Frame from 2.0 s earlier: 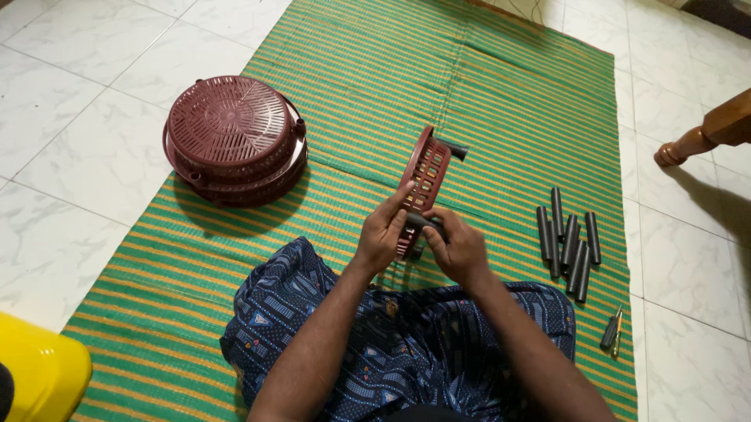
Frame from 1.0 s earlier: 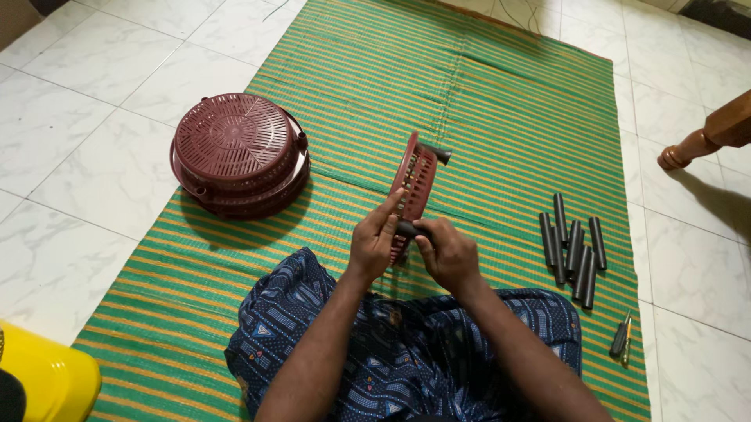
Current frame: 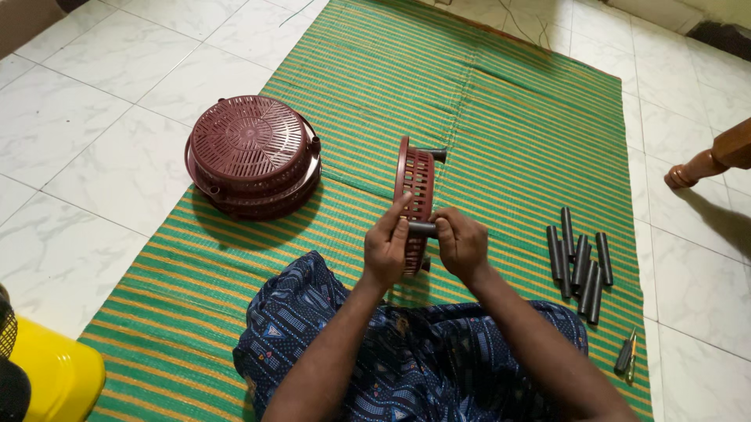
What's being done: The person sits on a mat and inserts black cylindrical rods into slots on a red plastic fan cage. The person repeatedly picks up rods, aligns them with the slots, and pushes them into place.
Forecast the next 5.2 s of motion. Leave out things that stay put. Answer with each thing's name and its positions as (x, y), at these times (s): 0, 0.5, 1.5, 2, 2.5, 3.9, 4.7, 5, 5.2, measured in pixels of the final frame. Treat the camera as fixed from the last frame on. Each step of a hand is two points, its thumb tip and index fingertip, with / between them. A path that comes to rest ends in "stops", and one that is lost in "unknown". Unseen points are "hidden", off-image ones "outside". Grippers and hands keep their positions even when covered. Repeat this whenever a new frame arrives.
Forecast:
red plastic slotted basket: (415, 202) (414, 205) (419, 213) (414, 219) (401, 219) (446, 214) (455, 211) (442, 222) (446, 224)
black cylindrical rod: (428, 230) (428, 232) (439, 237) (433, 234) (427, 236) (467, 216) (481, 204) (475, 207) (472, 210)
left hand: (404, 221)/(408, 196) (406, 222)/(414, 202) (416, 226)/(416, 197) (407, 219)/(393, 187) (403, 222)/(382, 189) (455, 190)/(442, 168) (473, 181)/(452, 157) (466, 184)/(448, 165) (468, 190)/(451, 170)
right hand: (439, 220)/(435, 222) (435, 221)/(442, 224) (452, 225)/(453, 233) (443, 216)/(446, 229) (434, 218)/(437, 229) (470, 217)/(469, 208) (497, 189)/(482, 190) (485, 206)/(480, 203) (484, 198)/(472, 211)

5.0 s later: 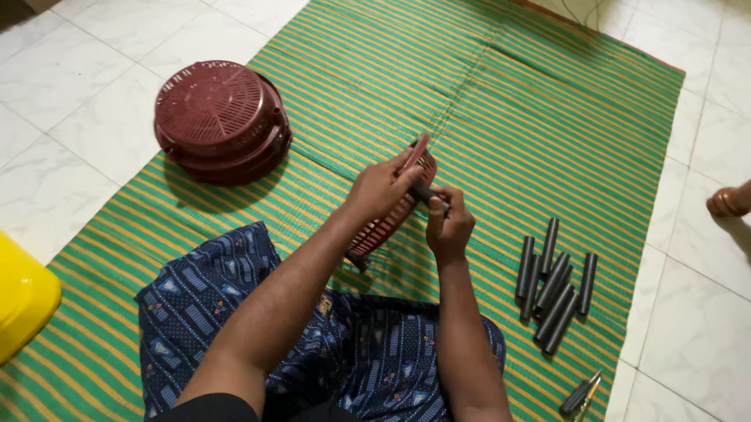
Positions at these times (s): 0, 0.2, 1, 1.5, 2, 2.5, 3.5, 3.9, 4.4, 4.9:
black cylindrical rod: (429, 197) (431, 200) (430, 208) (430, 211) (430, 208) (433, 209) (420, 212) stops
left hand: (420, 170)/(413, 148) (423, 177)/(416, 153) (421, 179)/(417, 160) (423, 184)/(413, 159) (421, 183)/(415, 160) (426, 187)/(418, 158) (416, 192)/(404, 164) (412, 187)/(401, 162) (406, 190)/(394, 166) (405, 188)/(393, 165)
right hand: (436, 196)/(439, 194) (444, 188)/(435, 201) (433, 209)/(439, 210) (439, 207)/(437, 211) (436, 205)/(434, 213) (448, 197)/(435, 216) (432, 203)/(424, 222) (426, 214)/(429, 215) stops

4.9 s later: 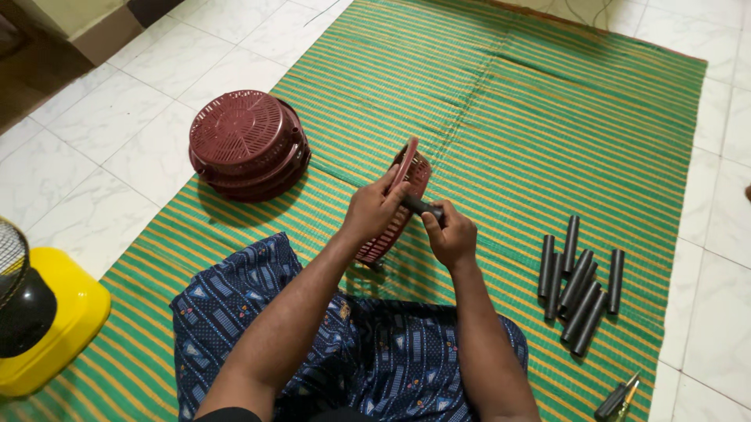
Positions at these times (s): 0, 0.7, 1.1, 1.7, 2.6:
right hand: (426, 212)/(433, 211) (439, 200)/(429, 224) (430, 209)/(434, 205) (423, 205)/(424, 215) (419, 219)/(425, 220)

